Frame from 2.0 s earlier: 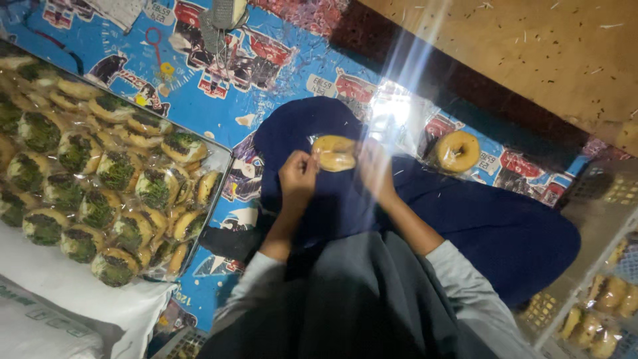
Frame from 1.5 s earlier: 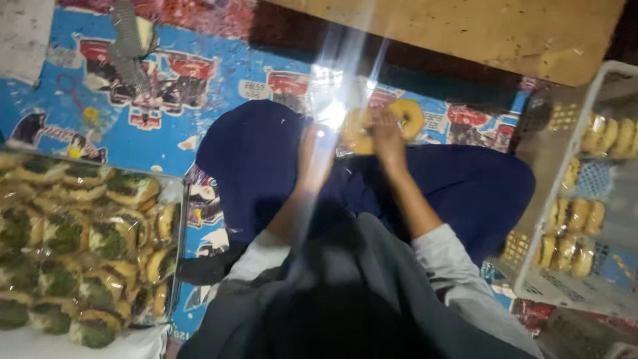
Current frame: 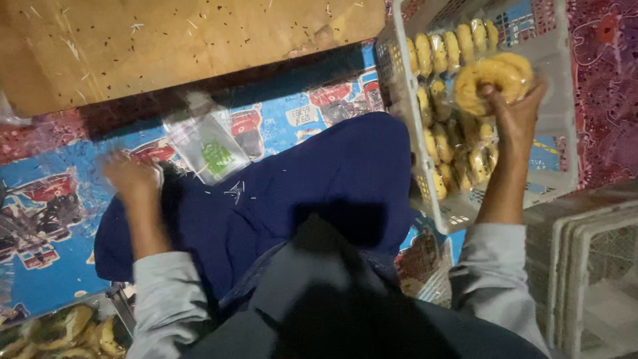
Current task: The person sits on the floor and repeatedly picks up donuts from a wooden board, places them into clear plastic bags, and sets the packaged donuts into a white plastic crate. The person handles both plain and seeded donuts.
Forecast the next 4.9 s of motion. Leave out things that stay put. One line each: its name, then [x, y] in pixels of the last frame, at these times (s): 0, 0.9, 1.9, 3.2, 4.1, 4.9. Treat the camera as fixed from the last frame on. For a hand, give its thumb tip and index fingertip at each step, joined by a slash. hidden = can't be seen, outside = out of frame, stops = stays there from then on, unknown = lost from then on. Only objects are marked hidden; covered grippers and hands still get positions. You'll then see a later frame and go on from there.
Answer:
bagged donut with sprinkles: [482, 88] [455, 75] [463, 87] stops
bagged golden donut: [511, 76] [472, 72] [477, 84] stops
chocolate sprinkle and cheese donut: hidden hidden hidden outside [154, 81] hidden
clear plastic bag with green logo: [211, 150] [219, 135] [230, 142] [80, 25] [147, 102] hidden
left hand: [152, 153]/[130, 141] [199, 135]/[190, 122] [208, 134]/[203, 128] [58, 47]/[69, 13] [209, 130]/[193, 116] [145, 224]/[145, 217]
right hand: [480, 92]/[521, 71] [445, 68]/[457, 49] [235, 150]/[225, 124] outside [188, 102]/[171, 50] [156, 222]/[132, 218]

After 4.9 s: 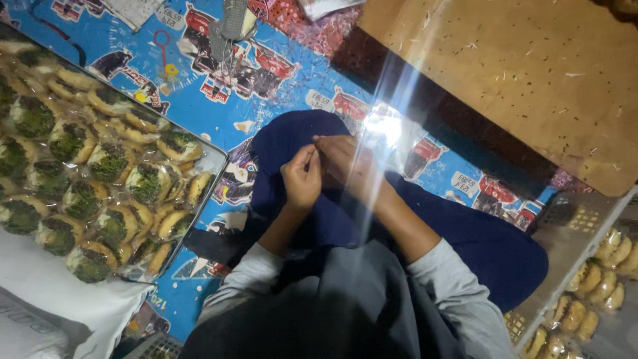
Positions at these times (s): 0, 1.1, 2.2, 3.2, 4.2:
chocolate sprinkle and cheese donut: hidden [327, 180] [417, 176] hidden [430, 168]
clear plastic bag with green logo: hidden [327, 175] [417, 176] hidden [430, 168]
chocolate sprinkle and cheese donut: outside outside outside outside [458, 43]
clear plastic bag with green logo: hidden hidden [387, 144] [448, 103] [428, 46]
left hand: [317, 149]/[320, 145] [311, 146]/[317, 150] [383, 140]/[384, 136] [433, 77]/[435, 64] [382, 36]/[413, 19]
right hand: [330, 156]/[323, 140] [355, 155]/[347, 152] [432, 151]/[443, 142] [437, 123]/[443, 99] [430, 89]/[478, 45]

